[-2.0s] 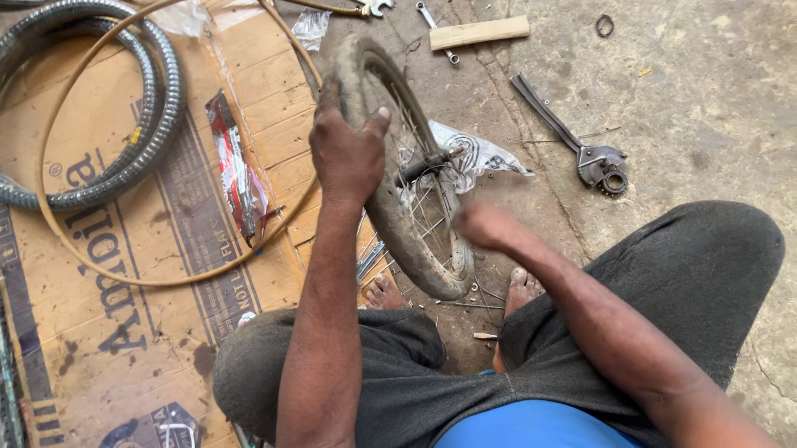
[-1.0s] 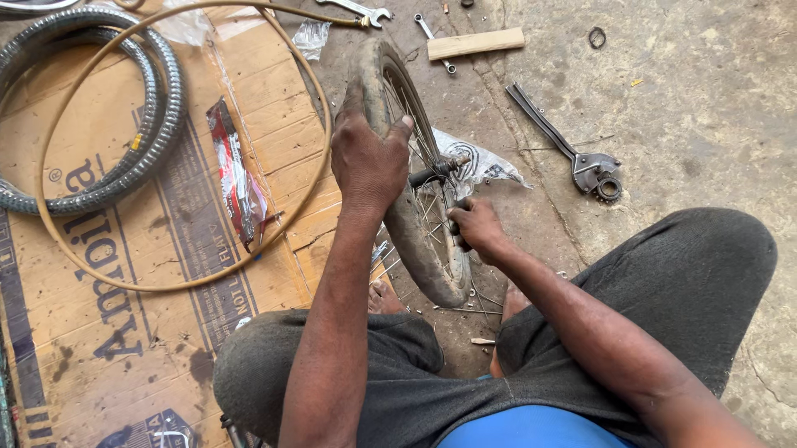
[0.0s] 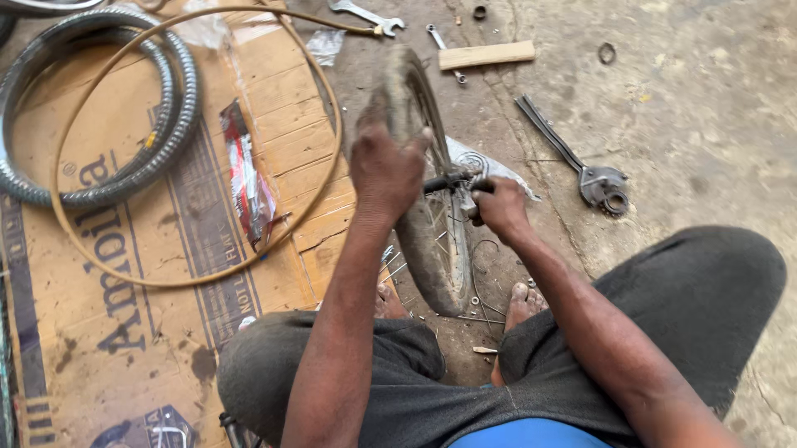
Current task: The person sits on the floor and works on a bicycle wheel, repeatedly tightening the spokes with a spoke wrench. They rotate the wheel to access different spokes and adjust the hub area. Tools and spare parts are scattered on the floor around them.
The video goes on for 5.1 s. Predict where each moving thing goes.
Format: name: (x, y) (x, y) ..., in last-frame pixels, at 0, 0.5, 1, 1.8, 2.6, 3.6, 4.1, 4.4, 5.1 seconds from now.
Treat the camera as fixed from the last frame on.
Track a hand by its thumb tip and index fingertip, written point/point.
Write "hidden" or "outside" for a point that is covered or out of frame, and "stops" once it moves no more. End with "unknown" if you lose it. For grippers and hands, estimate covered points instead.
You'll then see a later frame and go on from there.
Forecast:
bicycle wheel with worn tyre: (426, 184) (423, 183) (422, 180) (420, 177) (425, 177) (416, 177) (438, 195) (446, 205) (437, 186)
left hand: (429, 134)/(377, 85) (446, 127)/(418, 118) (441, 140)/(403, 76) (434, 139)/(399, 71) (430, 146)/(398, 79) (413, 147)/(378, 72) (422, 179)/(392, 148) (439, 200)/(396, 155) (420, 178)/(374, 138)
right hand: (476, 196)/(471, 191) (468, 205)/(460, 194) (471, 189)/(465, 195) (498, 227)/(495, 226) (458, 210)/(461, 202) (480, 216)/(478, 216) (473, 187)/(468, 190) (474, 187)/(474, 178) (477, 169)/(481, 158)

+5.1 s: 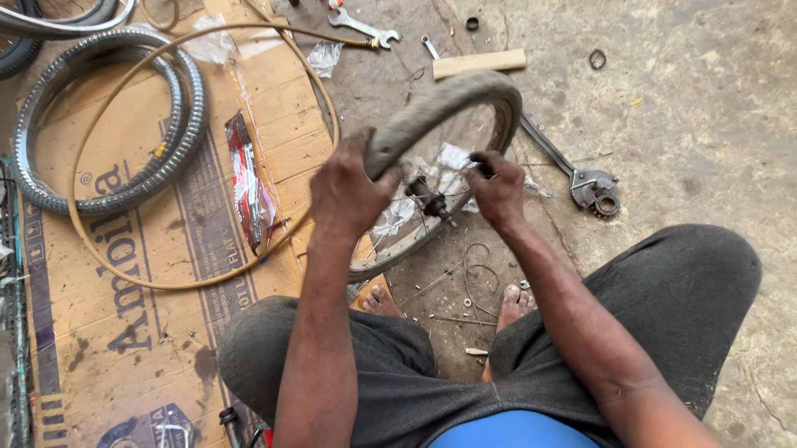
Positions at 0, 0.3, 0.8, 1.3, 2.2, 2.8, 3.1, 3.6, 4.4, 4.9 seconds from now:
bicycle wheel with worn tyre: (426, 182) (415, 176) (412, 173) (407, 174) (415, 172) (415, 173) (415, 175) (416, 177) stops
left hand: (409, 174)/(366, 136) (391, 162)/(351, 128) (394, 163)/(354, 124) (403, 160)/(360, 124) (415, 165)/(372, 125) (417, 165)/(372, 122) (416, 165)/(372, 125) (417, 168)/(376, 127) stops
right hand: (467, 168)/(471, 157) (466, 193)/(467, 196) (465, 189)/(463, 185) (438, 224)/(447, 221) (447, 214)/(440, 219) (458, 192)/(457, 193) (454, 200)/(454, 201) (475, 186)/(472, 189) (471, 194)/(469, 195) (457, 202)/(457, 203)

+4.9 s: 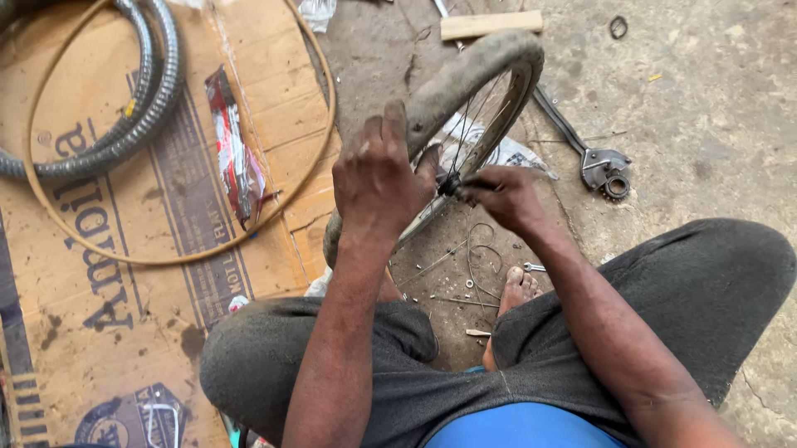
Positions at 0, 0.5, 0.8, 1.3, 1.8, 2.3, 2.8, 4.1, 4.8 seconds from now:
left hand: (436, 153)/(391, 102) (431, 152)/(394, 104) (430, 152)/(392, 105) (418, 146)/(381, 102) (418, 145)/(381, 101) (420, 146)/(383, 99) (422, 149)/(388, 101) (415, 161)/(383, 114) (427, 148)/(394, 101)
right hand: (468, 185)/(468, 186) (487, 167)/(484, 162) (496, 169)/(489, 170) (489, 170)/(485, 170) (483, 166)/(481, 159) (480, 172)/(479, 163) (479, 172)/(481, 169) (473, 174)/(471, 179) (464, 175)/(465, 186)

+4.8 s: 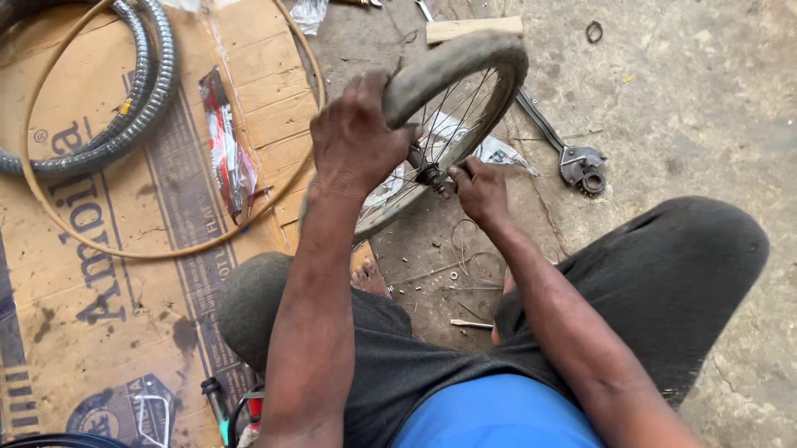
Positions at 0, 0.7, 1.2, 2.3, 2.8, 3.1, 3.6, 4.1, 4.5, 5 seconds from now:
bicycle wheel with worn tyre: (418, 147) (406, 149) (406, 147) (411, 152) (411, 148) (409, 147) (408, 151) (384, 140) stops
left hand: (416, 136)/(386, 93) (401, 128)/(367, 94) (407, 130)/(369, 88) (402, 137)/(377, 92) (396, 140)/(378, 96) (397, 137)/(375, 94) (402, 138)/(370, 96) (369, 113)/(326, 96) (362, 122)/(317, 96) (367, 121)/(321, 92)
right hand: (453, 170)/(454, 181) (442, 173)/(446, 187) (436, 174)/(437, 188) (444, 169)/(443, 170) (455, 157)/(456, 164) (453, 156)/(455, 160) (446, 156)/(442, 162) (453, 161)/(449, 160) (421, 166)/(430, 174) (444, 153)/(445, 159)

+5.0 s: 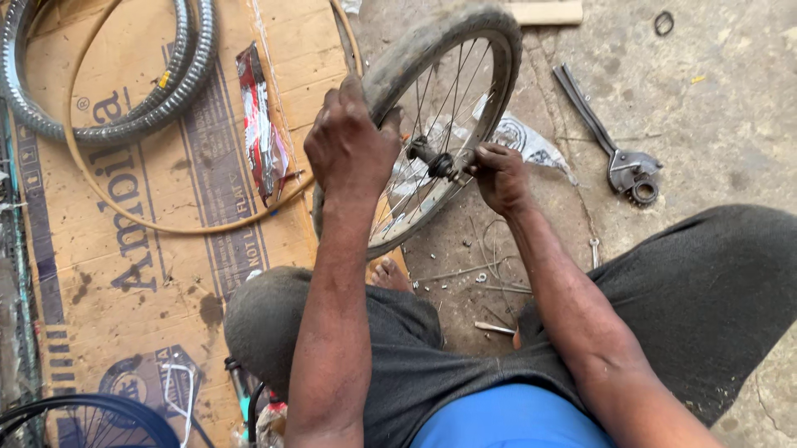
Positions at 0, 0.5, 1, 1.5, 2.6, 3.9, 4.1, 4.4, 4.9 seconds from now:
bent wire spoke: (463, 182) (466, 180) (439, 179) (471, 177) (461, 181) (444, 186) (450, 189) (434, 193) (447, 197)
left hand: (397, 119)/(351, 87) (396, 119)/(348, 83) (394, 116)/(350, 86) (395, 118)/(349, 86) (402, 114)/(359, 86) (405, 104)/(360, 71) (402, 106)/(358, 81) (396, 106)/(352, 75) (391, 102)/(347, 71)
right hand: (474, 153)/(475, 159) (468, 156)/(472, 164) (442, 174)/(450, 186) (479, 180)/(479, 184) (470, 189)/(471, 191) (452, 190)/(455, 180) (463, 185)/(460, 188) (471, 191)/(471, 197) (480, 212)/(483, 212)

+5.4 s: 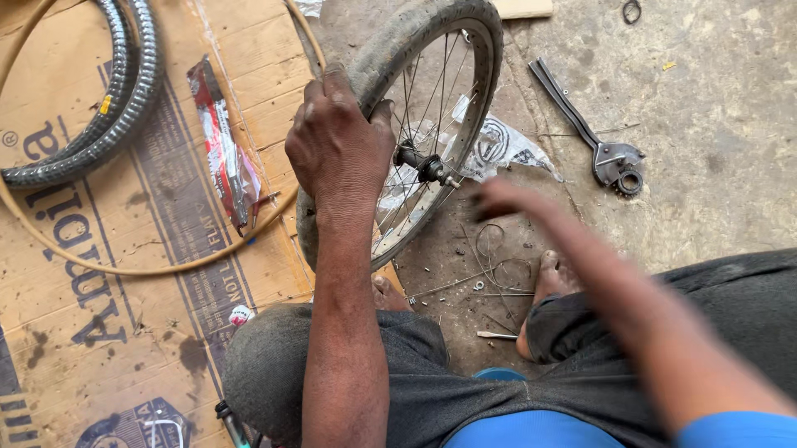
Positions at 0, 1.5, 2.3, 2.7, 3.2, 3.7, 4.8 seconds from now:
bicycle wheel with worn tyre: (402, 142) (406, 165) (403, 170) (405, 170) (411, 172) (395, 170) (409, 162)
left hand: (388, 111)/(335, 82) (357, 132)/(301, 77) (364, 127)/(308, 72) (367, 126)/(316, 70) (361, 117)/(323, 72) (348, 126)/(289, 80) (362, 108)/(312, 56)
right hand: (475, 210)/(476, 204) (445, 201)/(443, 187) (460, 189)/(452, 181) (445, 195)/(448, 190) (481, 179)/(474, 177) (452, 179)/(449, 173) (454, 176)/(454, 170)

